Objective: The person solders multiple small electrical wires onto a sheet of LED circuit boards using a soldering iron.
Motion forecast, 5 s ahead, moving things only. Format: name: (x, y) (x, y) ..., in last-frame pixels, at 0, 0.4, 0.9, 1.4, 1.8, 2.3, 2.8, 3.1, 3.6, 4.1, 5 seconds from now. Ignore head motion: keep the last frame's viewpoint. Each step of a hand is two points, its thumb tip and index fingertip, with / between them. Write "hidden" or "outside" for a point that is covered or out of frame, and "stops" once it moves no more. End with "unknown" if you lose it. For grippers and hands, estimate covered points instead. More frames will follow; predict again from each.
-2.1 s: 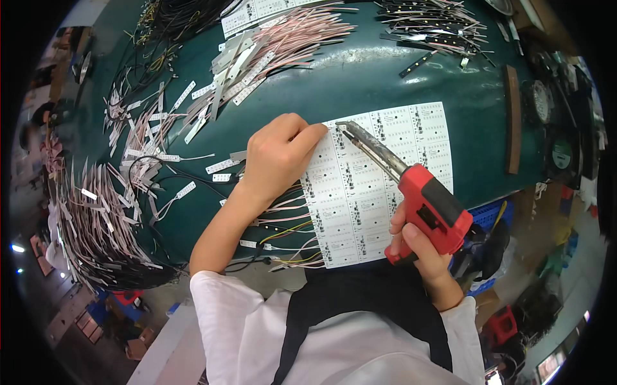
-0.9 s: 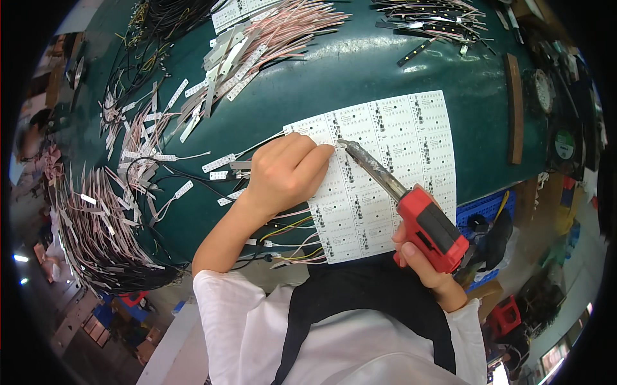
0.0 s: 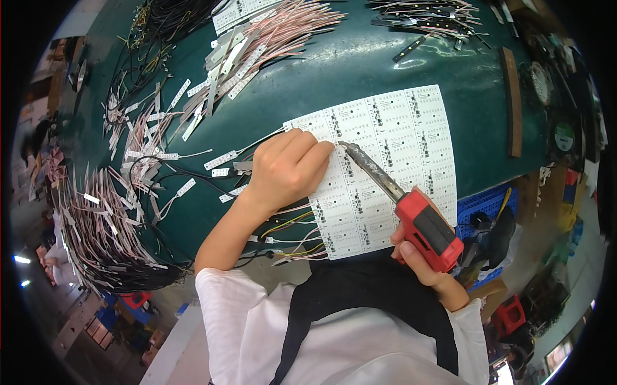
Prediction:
red soldering gun: (416, 214) (411, 215) (463, 209) (473, 203) (436, 181) (412, 177) (410, 179) (412, 172) (406, 174) (513, 203) (470, 206)
pink wire with white tab: (334, 145) (334, 147) (338, 150) (301, 169) stops
pink wire with white tab: hidden hidden hidden (294, 48) (301, 112) (304, 120) (304, 119) (304, 118) (301, 117) (255, 136) (255, 136)
left hand: (321, 150)/(326, 148) (320, 153)/(327, 149) (320, 153)/(328, 148) (295, 51)/(291, 46) (315, 110)/(313, 105) (317, 119)/(313, 115) (318, 117)/(313, 112) (317, 116)/(311, 113) (317, 114)/(310, 112) (357, 76)/(339, 71) (341, 73)/(337, 68)
right hand: (401, 243)/(407, 197) (398, 243)/(405, 197) (447, 241)/(447, 192) (458, 238)/(449, 202) (419, 218)/(414, 182) (395, 214)/(394, 187) (392, 215)/(391, 189) (395, 209)/(394, 185) (389, 212)/(388, 192) (494, 229)/(489, 198) (450, 238)/(442, 203)

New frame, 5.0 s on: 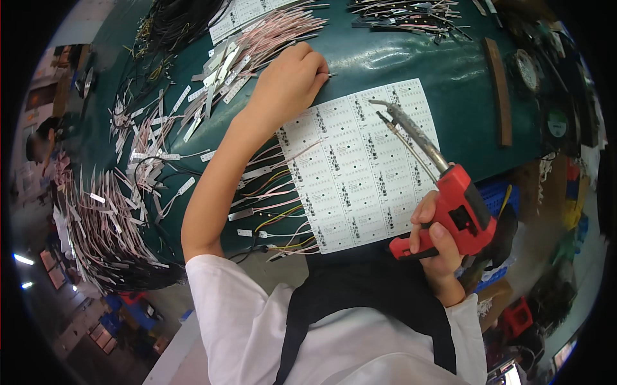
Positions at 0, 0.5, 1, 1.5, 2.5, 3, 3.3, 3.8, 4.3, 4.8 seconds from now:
red soldering gun: (455, 193) (422, 201) (424, 203) (478, 213) (402, 193) (395, 194) (407, 195) (396, 195) (448, 200) (487, 229)
pink wire with black tab: (326, 76) (303, 141) (319, 194) (328, 218) (300, 137) (300, 137) (300, 137) (303, 141) (304, 142) (274, 150)
left hand: (326, 75)/(322, 70) (311, 144)/(308, 137) (333, 193)/(331, 192) (337, 219)/(340, 211) (310, 135)/(306, 133) (310, 132)/(305, 131) (309, 131)/(305, 129) (311, 135)/(307, 134) (311, 134)/(307, 132) (374, 28)/(370, 23)
right hand: (436, 225)/(428, 192) (407, 232)/(406, 187) (393, 238)/(396, 196) (446, 229)/(478, 192) (382, 226)/(392, 176) (379, 227)/(388, 177) (385, 226)/(395, 178) (382, 225)/(381, 192) (424, 226)/(442, 174) (460, 248)/(486, 196)

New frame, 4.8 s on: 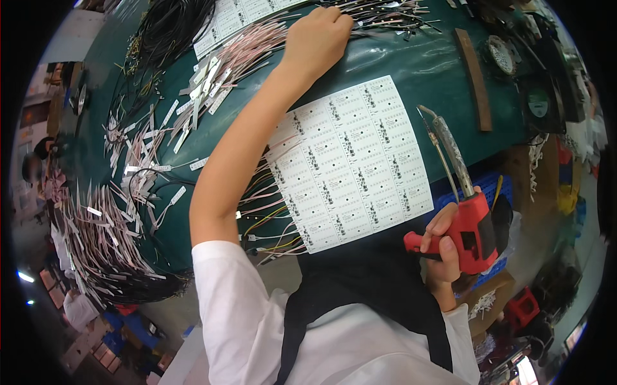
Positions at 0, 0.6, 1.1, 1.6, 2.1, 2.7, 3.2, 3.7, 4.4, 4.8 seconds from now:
red soldering gun: (472, 214) (443, 212) (409, 220) (392, 224) (395, 225) (387, 223) (467, 222) (452, 238) (403, 243) (399, 245)
pink wire with black tab: (349, 29) (292, 72) (289, 163) (293, 176) (293, 176) (294, 176) (280, 182) stops
pink wire with black tab: hidden hidden hidden hidden hidden hidden hidden (373, 35) (321, 201) (322, 202)
left hand: (345, 32)/(341, 28) (293, 74)/(287, 67) (298, 162)/(294, 154) (305, 174)/(298, 169) (305, 172)/(297, 168) (304, 172)/(297, 168) (338, 97)/(335, 91) (369, 45)/(369, 38) (310, 207)/(317, 202) (310, 209)/(318, 203)
right hand: (446, 234)/(469, 182) (419, 238)/(440, 181) (393, 247)/(399, 195) (381, 247)/(381, 205) (382, 247)/(382, 206) (379, 246)/(382, 204) (448, 240)/(471, 191) (430, 258)/(452, 207) (397, 265)/(395, 224) (393, 266)/(391, 227)

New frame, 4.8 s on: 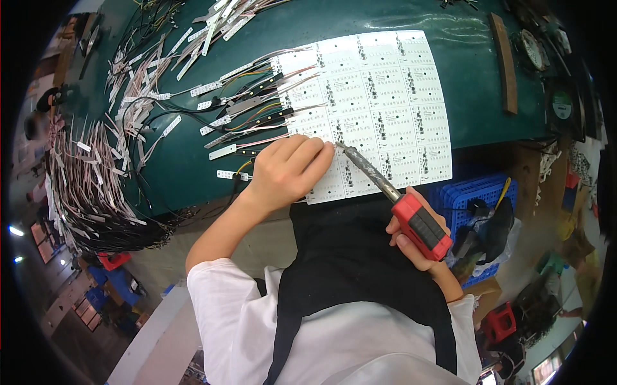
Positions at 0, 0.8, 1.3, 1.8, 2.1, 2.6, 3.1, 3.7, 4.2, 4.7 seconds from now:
red soldering gun: (410, 212) (407, 215) (491, 217) (493, 231) (487, 227) (440, 222) (424, 238) (419, 243) stops
pink wire with black tab: (333, 145) (333, 145) (316, 151) (299, 157) stops
pink wire with black tab: hidden hidden hidden outside (416, 38) (332, 172) (339, 185) stops
left hand: (317, 154)/(327, 146) (318, 152)/(326, 146) (350, 117)/(350, 108) outside outside (318, 179)/(333, 169) (324, 191)/(333, 185) stops
right hand: (400, 235)/(404, 190) (399, 238)/(405, 195) (468, 232)/(496, 185) (468, 242)/(491, 203) (466, 242)/(496, 196) (428, 249)/(433, 196) (414, 260)/(417, 215) (411, 261)/(414, 220) stops

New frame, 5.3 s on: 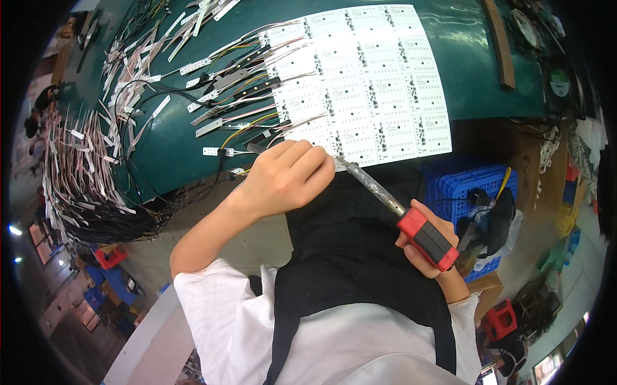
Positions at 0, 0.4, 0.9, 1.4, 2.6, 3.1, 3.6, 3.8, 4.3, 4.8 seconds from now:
red soldering gun: (415, 225) (424, 225) (479, 128) (470, 102) (415, 148) (409, 149) (399, 147) (409, 147) (397, 147) (427, 142)
pink wire with black tab: (334, 160) (333, 160) (327, 162) (282, 159) stops
pink wire with white tab: hidden hidden hidden outside (250, 73) (249, 72) (250, 73) (250, 71) (250, 66) (249, 65)
left hand: (317, 164)/(321, 163) (315, 165)/(319, 163) (309, 172)/(319, 162) outside (298, 75)/(291, 66) (300, 72)/(291, 64) (299, 71)/(292, 62) (299, 71)/(292, 62) (301, 68)/(298, 60) (302, 69)/(298, 61)
right hand: (409, 245)/(410, 201) (414, 246)/(418, 201) (474, 163)/(457, 116) (466, 132)/(450, 91) (390, 176)/(390, 128) (380, 176)/(385, 129) (380, 170)/(385, 124) (384, 171)/(390, 125) (381, 170)/(386, 122) (401, 165)/(410, 121)

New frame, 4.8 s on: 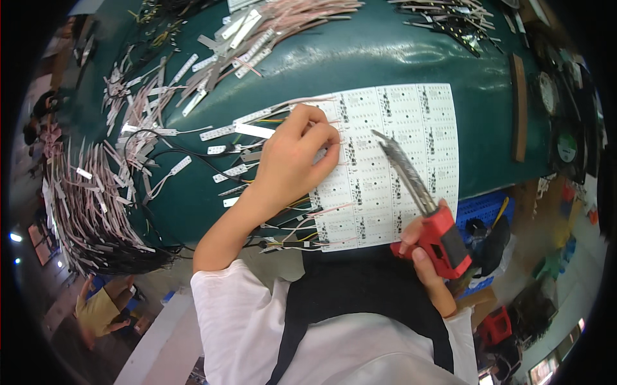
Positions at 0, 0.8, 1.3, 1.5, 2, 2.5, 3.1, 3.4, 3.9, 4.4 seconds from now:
red soldering gun: (439, 227) (455, 208) (461, 220) (442, 228) (425, 241) (418, 241) (417, 238) (458, 227) (478, 156) (474, 166)
pink wire with white tab: hidden (297, 28) (301, 67) (328, 157) (332, 177) (331, 176) (330, 176) hidden hidden hidden
left hand: (333, 148)/(332, 141) (296, 29)/(289, 26) (302, 74)/(302, 64) (324, 155)/(328, 148) (327, 185)/(336, 177) (326, 184)/(334, 176) (326, 179)/(338, 173) (336, 181)/(337, 177) (342, 162)/(331, 166) (335, 170)/(328, 167)
right hand: (415, 247)/(427, 204) (436, 234)/(448, 179) (435, 247)/(445, 194) (422, 252)/(437, 197) (409, 263)/(415, 219) (404, 259)/(411, 218) (403, 257)/(412, 215) (435, 250)/(438, 211) (459, 182)/(475, 173) (464, 191)/(456, 163)

